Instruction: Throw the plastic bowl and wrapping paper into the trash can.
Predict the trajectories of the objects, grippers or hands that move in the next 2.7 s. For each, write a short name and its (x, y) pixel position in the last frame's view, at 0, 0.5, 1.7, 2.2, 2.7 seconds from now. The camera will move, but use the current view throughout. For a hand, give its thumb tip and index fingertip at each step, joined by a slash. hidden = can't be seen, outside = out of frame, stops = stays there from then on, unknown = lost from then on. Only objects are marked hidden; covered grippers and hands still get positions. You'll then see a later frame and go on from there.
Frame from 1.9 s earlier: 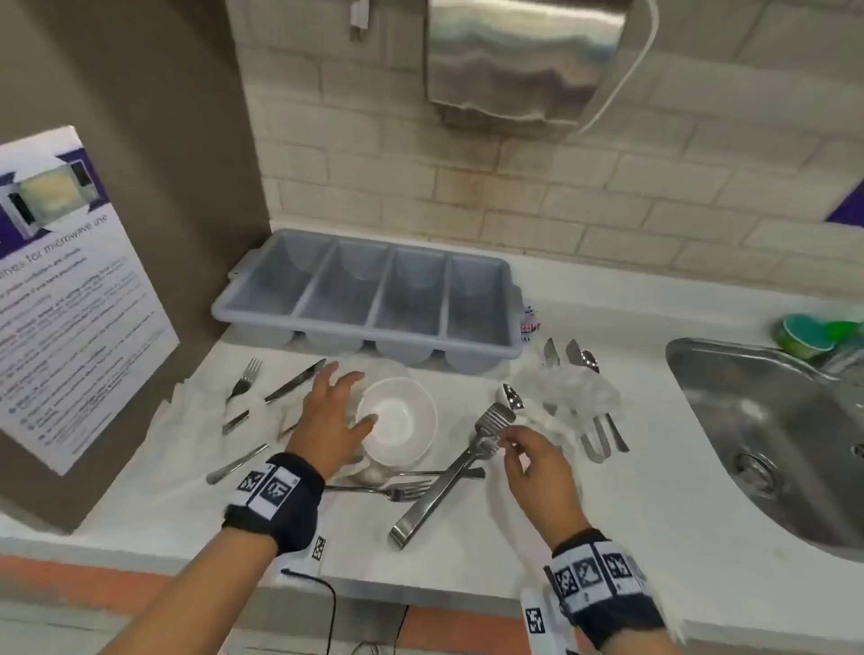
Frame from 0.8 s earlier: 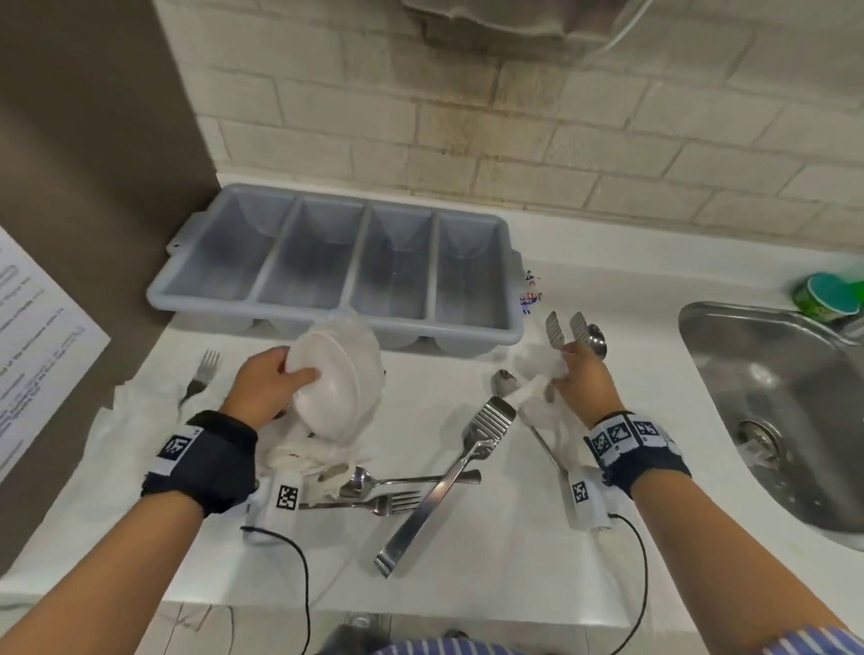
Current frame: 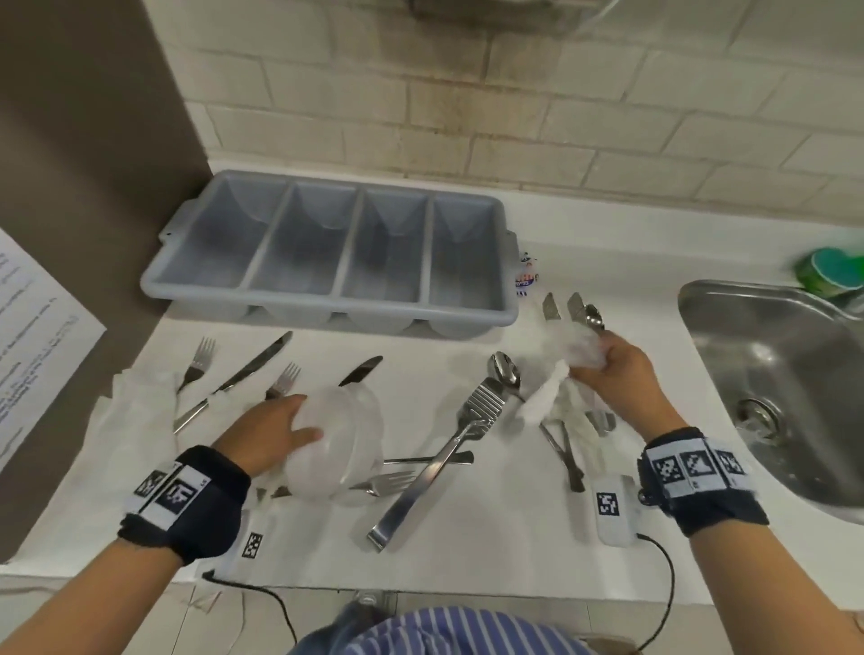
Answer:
white plastic bowl: (333, 439) (318, 380) outside outside hidden
crumpled clear wrapping with white paper: (567, 362) (543, 390) outside outside hidden
left hand: (323, 430)/(314, 410) (300, 376)/(284, 360) outside outside unknown
right hand: (568, 365)/(576, 350) (550, 396)/(542, 384) outside outside unknown

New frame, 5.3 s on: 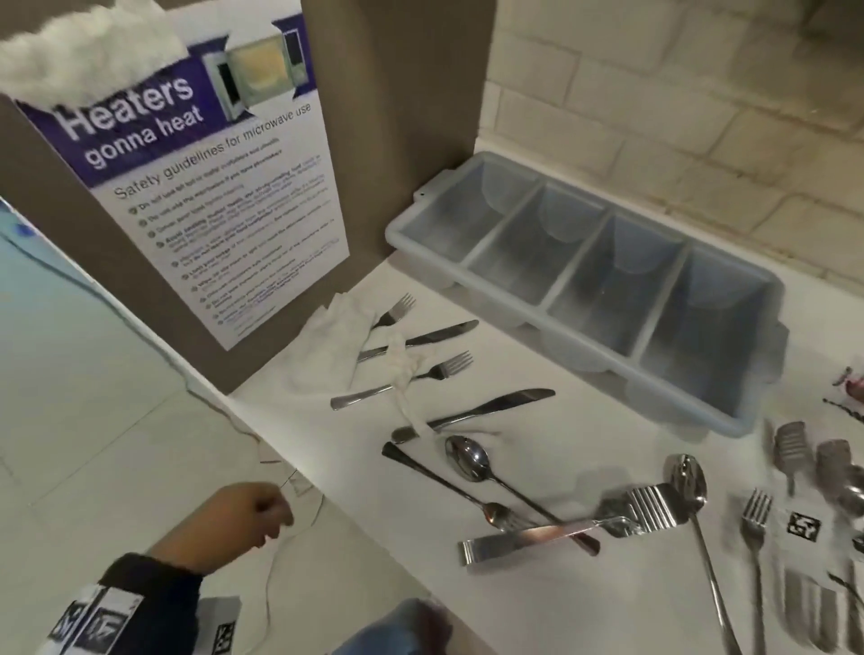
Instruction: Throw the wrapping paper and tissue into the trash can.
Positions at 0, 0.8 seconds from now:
white tissue: (325, 346) (351, 326)
colorful candy wrapper: (849, 389) (658, 471)

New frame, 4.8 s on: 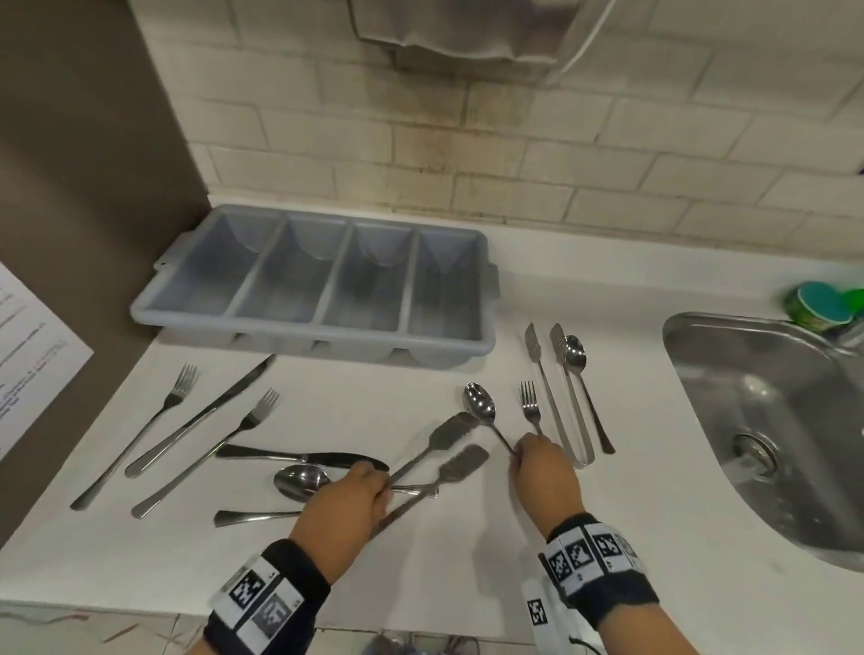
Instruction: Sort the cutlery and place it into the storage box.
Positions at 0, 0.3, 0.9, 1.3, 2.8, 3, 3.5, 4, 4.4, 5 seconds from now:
large slotted metal tongs: (412, 479) (415, 455) (339, 302) (377, 273) (378, 287) stops
small metal tongs: (560, 394) (560, 394) (560, 394) (560, 394) (545, 374) (544, 405) (371, 268) (370, 294) stops
metal spoon: (499, 432) (499, 440) (435, 295) stops
metal fork: (536, 424) (536, 424) (536, 424) hidden (661, 467) (633, 457) (544, 431) (374, 263) (303, 287) (308, 287)
left hand: (393, 488)/(390, 488) (396, 445)/(418, 458) (355, 336)/(335, 295) (383, 285)/(373, 283) (573, 444)/(562, 410) (555, 424)/(564, 408) (378, 281)/(377, 259) (312, 312)/(330, 298) (190, 394)/(206, 382) (347, 457)/(365, 456)
right hand: (517, 454)/(519, 456) (523, 460)/(517, 458) (435, 316)/(436, 313) (482, 324)/(466, 299) (671, 471)/(665, 473) (643, 465)/(638, 469) (545, 438)/(545, 446) (371, 275)/(365, 267) (289, 278)/(294, 283) (519, 365)/(529, 347)

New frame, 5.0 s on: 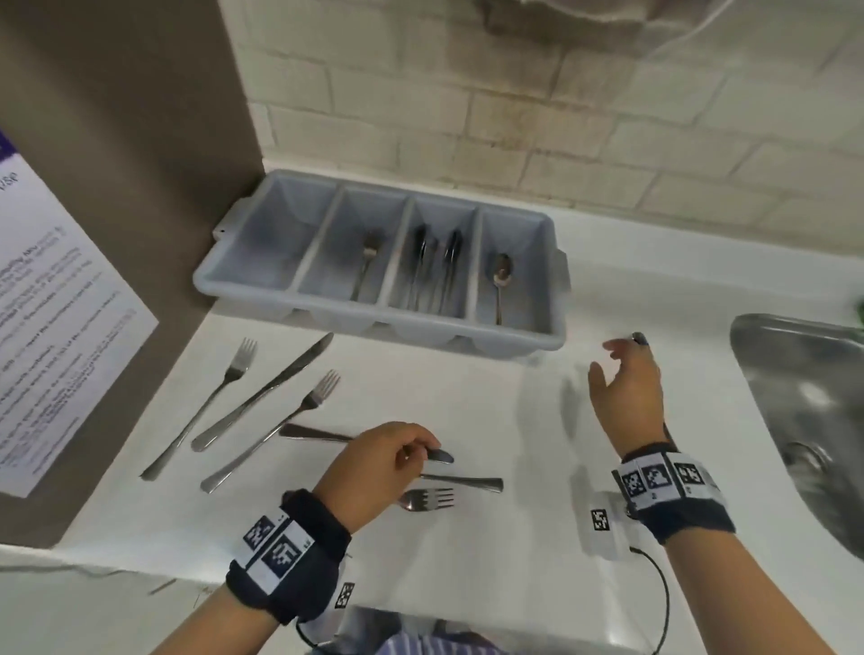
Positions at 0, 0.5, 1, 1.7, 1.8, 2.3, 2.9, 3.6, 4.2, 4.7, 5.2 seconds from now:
metal spoon: (641, 344) (638, 386) (518, 261) (501, 283) stops
large metal spoon: (439, 478) (439, 478) (439, 478) (439, 478) (416, 474) (433, 457) (497, 276) (497, 284) stops
metal fork: (405, 501) (405, 501) (369, 503) (278, 428) (314, 338) (364, 273) (358, 266) stops
metal fork: (271, 432) (271, 432) (271, 432) (271, 432) (271, 432) (271, 432) (271, 432) (277, 422) (278, 387) (358, 267) (337, 268)
metal table knife: (344, 438) (344, 438) (344, 438) (344, 438) (344, 438) (344, 438) (344, 438) (362, 439) (440, 463) (467, 476) (356, 266)
left hand: (424, 450)/(445, 451) (401, 497)/(415, 487) (340, 505)/(347, 490) (293, 432)/(310, 429) (280, 368)/(298, 345) (362, 285)/(364, 285) (255, 393)/(280, 385) (251, 445)/(258, 428) (259, 408)/(275, 412) (350, 283)/(356, 279) (264, 349)/(288, 341)
right hand: (595, 363)/(607, 345) (645, 407)/(646, 419) (533, 276)/(528, 282) (420, 449)/(423, 439) (424, 493)/(416, 474) (459, 464)/(447, 468) (491, 293)/(496, 300) (355, 443)/(336, 430) (443, 480)/(441, 484) (466, 502)/(459, 496) (356, 288)/(345, 281)

